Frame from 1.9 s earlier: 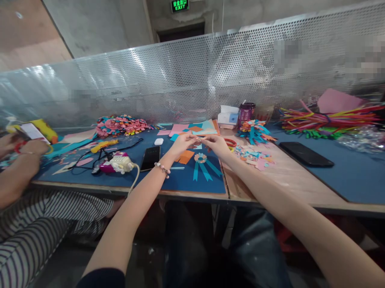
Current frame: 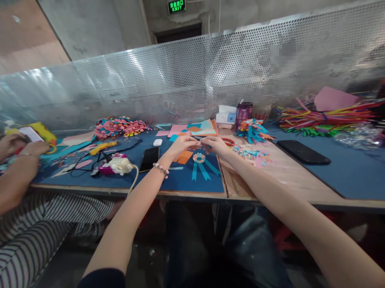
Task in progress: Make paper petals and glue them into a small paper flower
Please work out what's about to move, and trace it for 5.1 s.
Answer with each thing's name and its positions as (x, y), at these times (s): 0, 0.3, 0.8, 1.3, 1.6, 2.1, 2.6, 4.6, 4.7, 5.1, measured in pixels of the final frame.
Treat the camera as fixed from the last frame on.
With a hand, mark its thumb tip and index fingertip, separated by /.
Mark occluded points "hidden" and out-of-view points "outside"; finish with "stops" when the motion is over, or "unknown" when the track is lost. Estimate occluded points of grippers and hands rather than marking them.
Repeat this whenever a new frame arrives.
small cream paper piece: (200, 141) (200, 141) (200, 141) (200, 141) (200, 141) (201, 140) (200, 139) hidden (189, 136) (188, 134)
right hand: (201, 140)/(201, 144) (200, 141)/(200, 145) (200, 141)/(200, 145) (200, 141)/(200, 144) (199, 142)/(200, 145) (200, 141)/(201, 144) (200, 141)/(200, 144) (187, 152)/(182, 149) (171, 166)/(166, 162) (88, 281)/(97, 284)

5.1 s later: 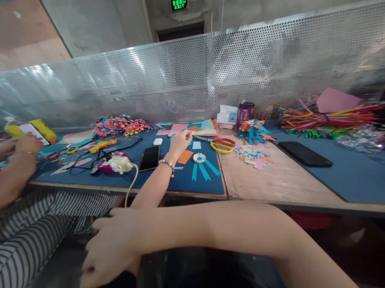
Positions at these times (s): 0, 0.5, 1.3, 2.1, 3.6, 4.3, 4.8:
small cream paper piece: (188, 134) (190, 136) (193, 141) (194, 141) (196, 142) stops
left hand: (192, 135)/(192, 136) (183, 136)/(186, 142) (193, 143)/(192, 145) (193, 142)/(194, 145) (196, 144)/(197, 147) stops
right hand: (84, 282)/(94, 285) (181, 144)/(178, 142) (194, 147)/(192, 145) (196, 144)/(194, 144) (198, 141)/(196, 143) stops

